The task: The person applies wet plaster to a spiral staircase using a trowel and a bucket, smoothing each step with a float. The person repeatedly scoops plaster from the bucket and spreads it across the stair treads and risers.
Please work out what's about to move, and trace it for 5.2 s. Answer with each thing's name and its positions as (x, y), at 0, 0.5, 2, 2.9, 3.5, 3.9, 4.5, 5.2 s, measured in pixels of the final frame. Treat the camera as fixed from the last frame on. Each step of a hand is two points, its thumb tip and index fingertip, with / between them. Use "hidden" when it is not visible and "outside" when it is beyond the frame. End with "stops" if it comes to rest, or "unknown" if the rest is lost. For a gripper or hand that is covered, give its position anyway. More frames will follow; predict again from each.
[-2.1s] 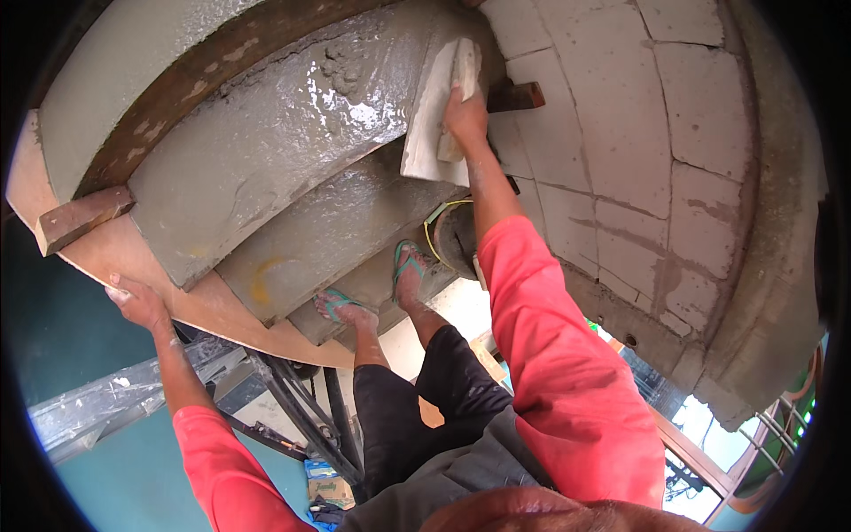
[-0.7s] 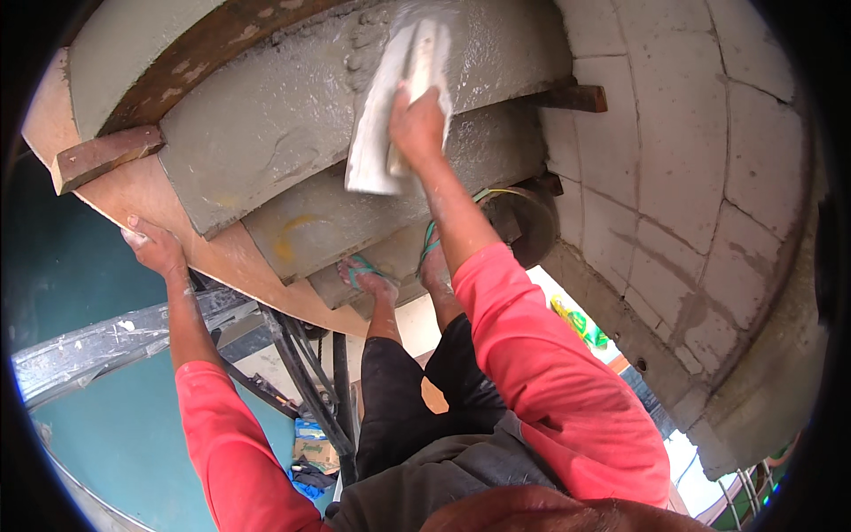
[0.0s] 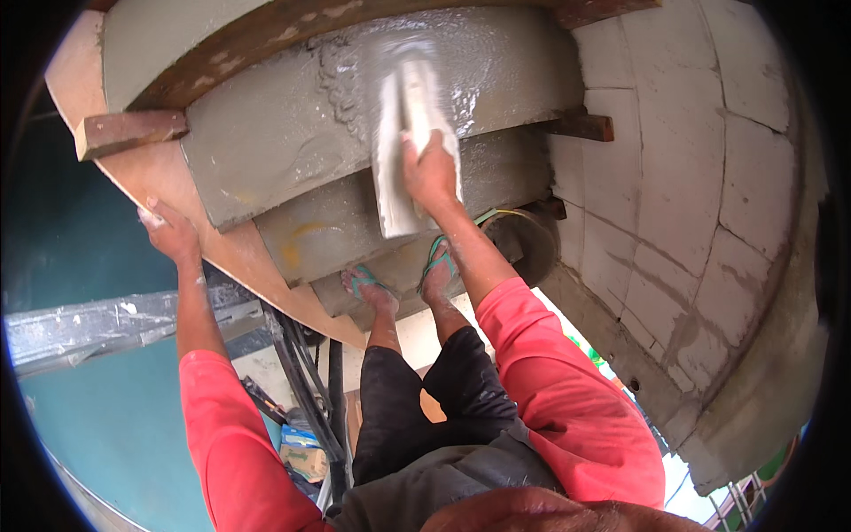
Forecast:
large rectangular white plastering float: (414, 136) (398, 144) (332, 153) (476, 138) (325, 152) (305, 156) (286, 169) (293, 181)
right hand: (404, 138)/(426, 139) (388, 147)/(412, 146) (325, 164)/(350, 149) (482, 120)/(492, 136) (311, 164)/(340, 156) (292, 164)/(321, 155) (270, 175)/(297, 166) (273, 195)/(300, 180)

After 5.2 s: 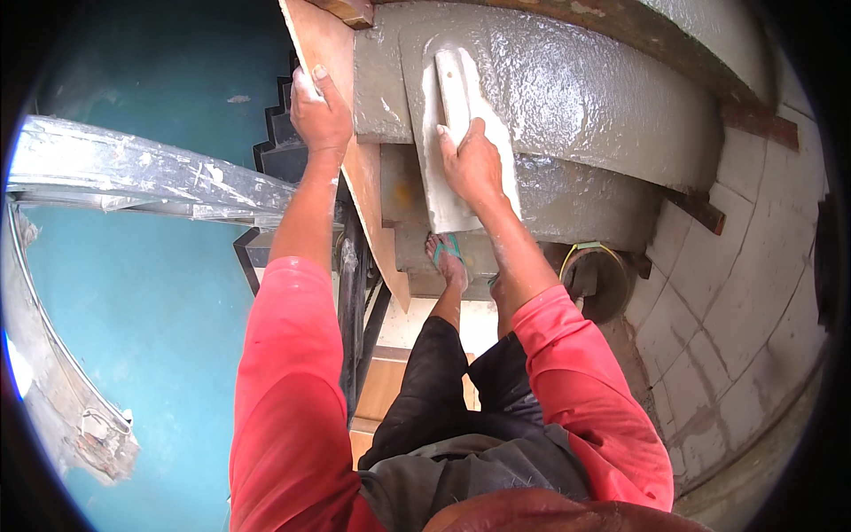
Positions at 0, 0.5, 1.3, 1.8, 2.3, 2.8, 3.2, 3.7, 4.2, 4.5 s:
large rectangular white plastering float: (463, 130) (457, 137) (437, 175) (501, 142) (451, 217) (424, 99) (434, 109) (552, 128) (643, 156) (676, 175)
left hand: (321, 68)/(312, 69) (326, 64)/(306, 64) (324, 66)/(310, 65) (321, 63)/(310, 68) (319, 65)/(305, 67) (316, 69)/(291, 70) (309, 71)/(291, 71) (306, 69)/(287, 73) (291, 71)/(268, 75) (292, 70)/(269, 74)
right hand: (440, 132)/(467, 133) (438, 147)/(467, 149) (420, 201)/(444, 192) (494, 153)/(509, 155) (443, 251)/(464, 235) (398, 127)/(421, 124) (401, 118)/(426, 119) (540, 126)/(553, 136) (650, 154)/(649, 158) (688, 165)/(684, 166)

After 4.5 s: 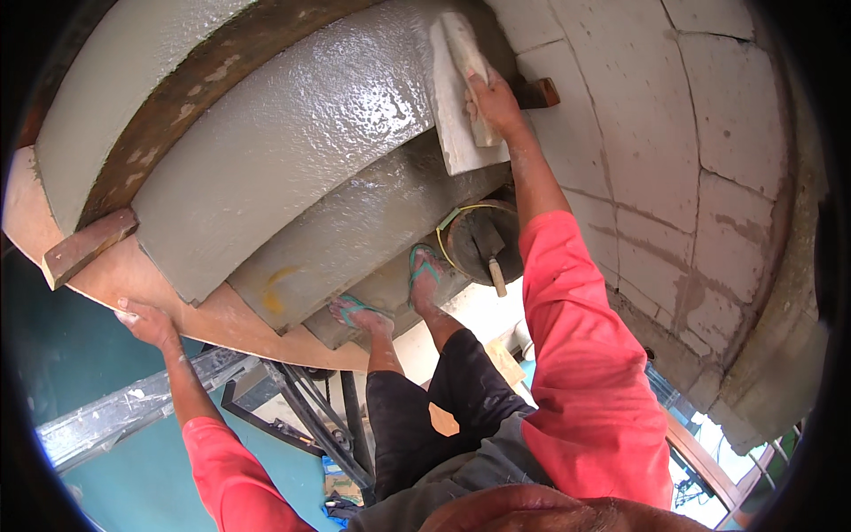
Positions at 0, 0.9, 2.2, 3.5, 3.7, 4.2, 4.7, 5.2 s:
large rectangular white plastering float: (465, 90) (421, 158) (395, 153) (236, 280) (264, 255) (398, 176) (386, 225) (358, 249)
left hand: (123, 299)/(119, 304) (124, 297)/(124, 302) (125, 297)/(120, 301) (124, 293)/(121, 296) (123, 295)/(120, 297) (120, 294)/(119, 299) (115, 293)/(127, 303) (110, 286)/(118, 295)
right hand: (465, 72)/(470, 74) (431, 135)/(426, 147) (400, 141)/(402, 152) (228, 304)/(246, 285) (250, 281)/(271, 265) (393, 171)/(402, 180) (395, 203)/(408, 202) (534, 310)/(532, 298)

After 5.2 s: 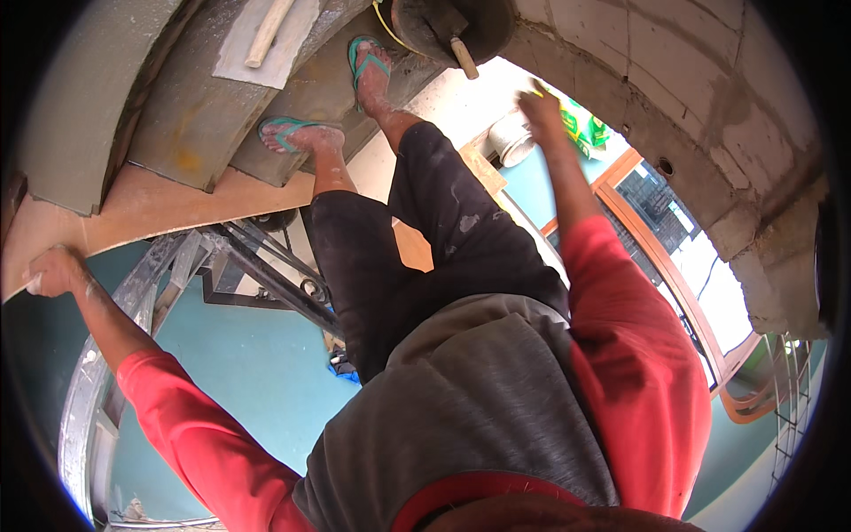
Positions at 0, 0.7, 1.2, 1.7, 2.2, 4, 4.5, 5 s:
black plaster bucket with yellow handle: (452, 20) (452, 20) (452, 20) (452, 20) (452, 20) (452, 20) outside (445, 20)
right hand: (517, 92)/(513, 78) (680, 165)/(682, 159) (657, 149)/(664, 143) (651, 127)/(659, 122) (651, 127)/(661, 120) (542, 107)/(555, 95) (365, 32)/(363, 1) (469, 18)/(466, 24)

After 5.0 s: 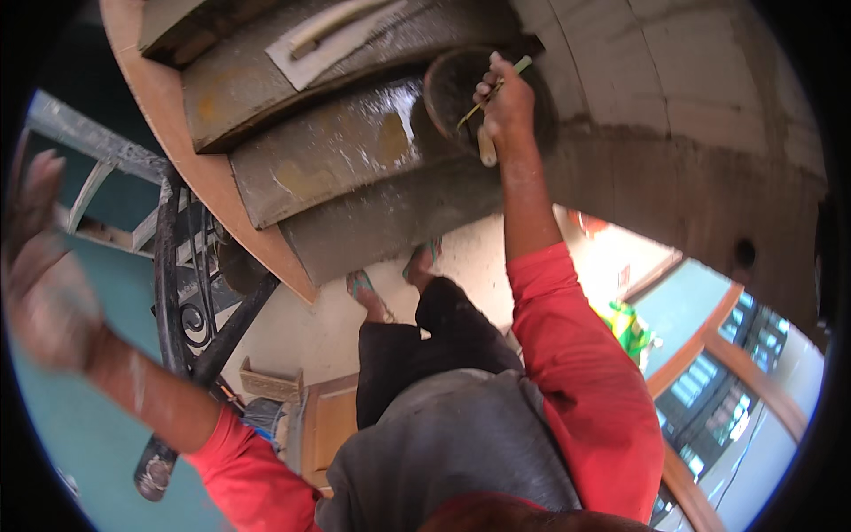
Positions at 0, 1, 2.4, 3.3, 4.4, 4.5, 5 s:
large rectangular white plastering float: (339, 32) (339, 32) (342, 77) (354, 176) stops
black plaster bucket with yellow handle: (479, 101) (472, 223) (478, 212) stops
small metal trowel with wooden handle: (485, 138) (485, 138) (485, 138) (485, 138) (472, 226) (467, 225) (478, 221)
right hand: (487, 57)/(486, 70) (494, 231)/(492, 233) (324, 64)/(365, 55) (463, 221)/(465, 217) (484, 248)/(488, 248) (484, 245)/(487, 245) (492, 235)/(503, 238)

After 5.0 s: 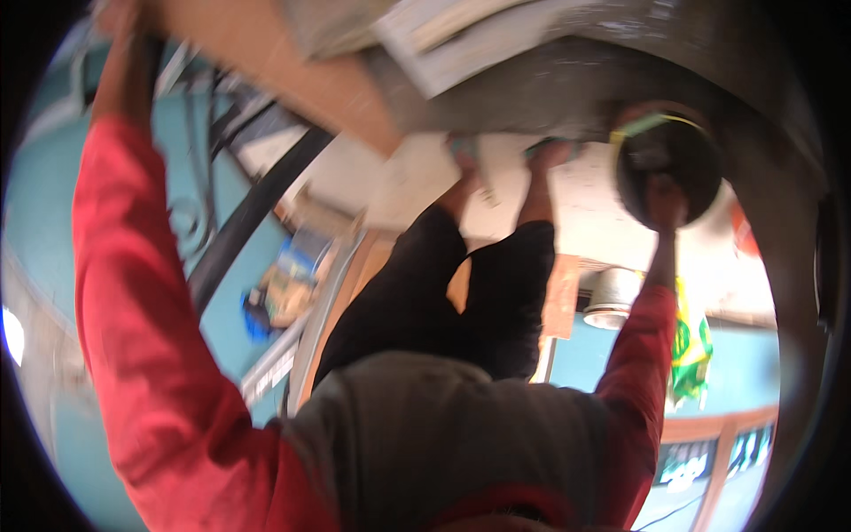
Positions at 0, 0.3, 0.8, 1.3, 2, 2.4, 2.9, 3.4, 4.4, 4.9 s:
small metal trowel with wooden handle: (654, 162) (642, 156) (671, 193) hidden (673, 191) (659, 173) (651, 134) (673, 180) (746, 170) (670, 131)
right hand: (653, 176)/(661, 187) (648, 189)/(651, 190) (671, 241)/(672, 242) unknown

